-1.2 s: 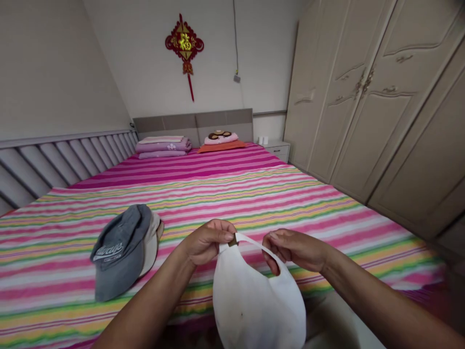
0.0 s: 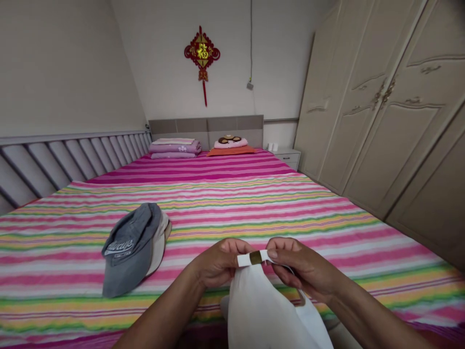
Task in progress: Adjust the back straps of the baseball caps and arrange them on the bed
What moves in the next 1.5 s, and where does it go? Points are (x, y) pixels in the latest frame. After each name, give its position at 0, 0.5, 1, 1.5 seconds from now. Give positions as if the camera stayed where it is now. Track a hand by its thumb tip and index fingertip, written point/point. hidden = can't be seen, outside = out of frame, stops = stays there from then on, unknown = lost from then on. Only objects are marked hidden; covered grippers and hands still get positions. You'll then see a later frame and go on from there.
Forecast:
white CK baseball cap: (270, 318) (253, 302) (260, 319) (273, 333)
left hand: (252, 259)/(257, 260) (246, 257)/(249, 256) (249, 263)/(248, 262) (249, 247)/(259, 264)
right hand: (268, 250)/(275, 262) (257, 248)/(264, 259) (256, 253)/(263, 263) (263, 261)/(269, 269)

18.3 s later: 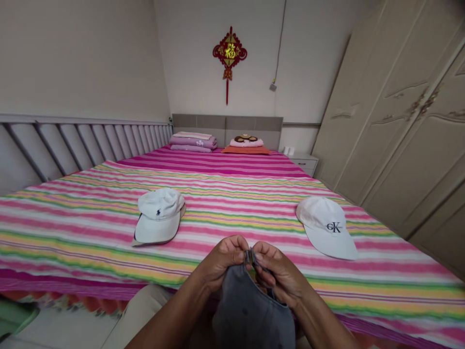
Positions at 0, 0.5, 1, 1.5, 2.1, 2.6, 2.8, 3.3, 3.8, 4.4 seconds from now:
left hand: (246, 255)/(245, 251) (249, 258)/(247, 254) (249, 259)/(247, 257) (246, 264)/(245, 262) (244, 255)/(239, 260) (240, 255)/(236, 260) (245, 262)/(244, 254) (252, 268)/(249, 266) (253, 265)/(253, 263) (257, 271)/(258, 266)
right hand: (256, 255)/(256, 259) (255, 261)/(257, 263) (256, 263)/(259, 259) (253, 259)/(257, 260) (249, 267)/(249, 261) (252, 267)/(245, 259) (252, 260)/(255, 258) (252, 251)/(262, 258) (259, 242)/(257, 250) (257, 244)/(259, 253)

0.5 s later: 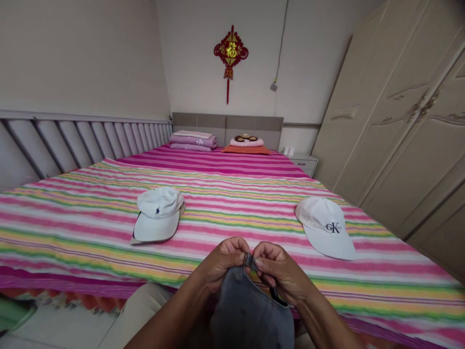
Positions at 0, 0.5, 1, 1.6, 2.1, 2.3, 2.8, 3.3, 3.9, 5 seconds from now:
gray baseball cap: (251, 312) (252, 312) (254, 310) (247, 309) (248, 308) (252, 308) (253, 312) (251, 314) (255, 319) (259, 323)
left hand: (248, 257)/(246, 253) (248, 258)/(246, 256) (246, 263)/(245, 261) (243, 254)/(238, 259) (239, 254)/(235, 259) (244, 261)/(243, 253) (251, 267)/(248, 265) (252, 264)/(252, 262) (257, 270)/(257, 265) (257, 273)/(258, 271)
right hand: (254, 260)/(256, 262) (255, 262)/(258, 258) (252, 258)/(256, 259) (248, 266)/(248, 260) (251, 266)/(244, 258) (251, 259)/(254, 257) (251, 250)/(261, 258) (259, 241)/(256, 249) (257, 243)/(258, 253) (261, 269)/(263, 258)

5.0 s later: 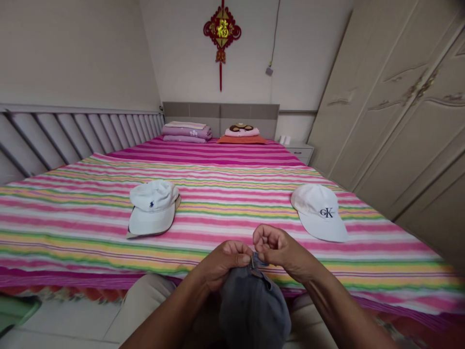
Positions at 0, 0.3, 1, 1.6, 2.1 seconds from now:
gray baseball cap: (254, 305) (251, 307) (247, 302) (245, 306) (243, 307)
left hand: (251, 259)/(253, 258) (252, 261)/(251, 258) (247, 246)/(245, 246) (244, 246)/(242, 246) (247, 249)/(245, 247)
right hand: (255, 256)/(257, 245) (255, 264)/(257, 252) (252, 252)/(247, 250) (254, 257)/(245, 247) (244, 261)/(240, 252)

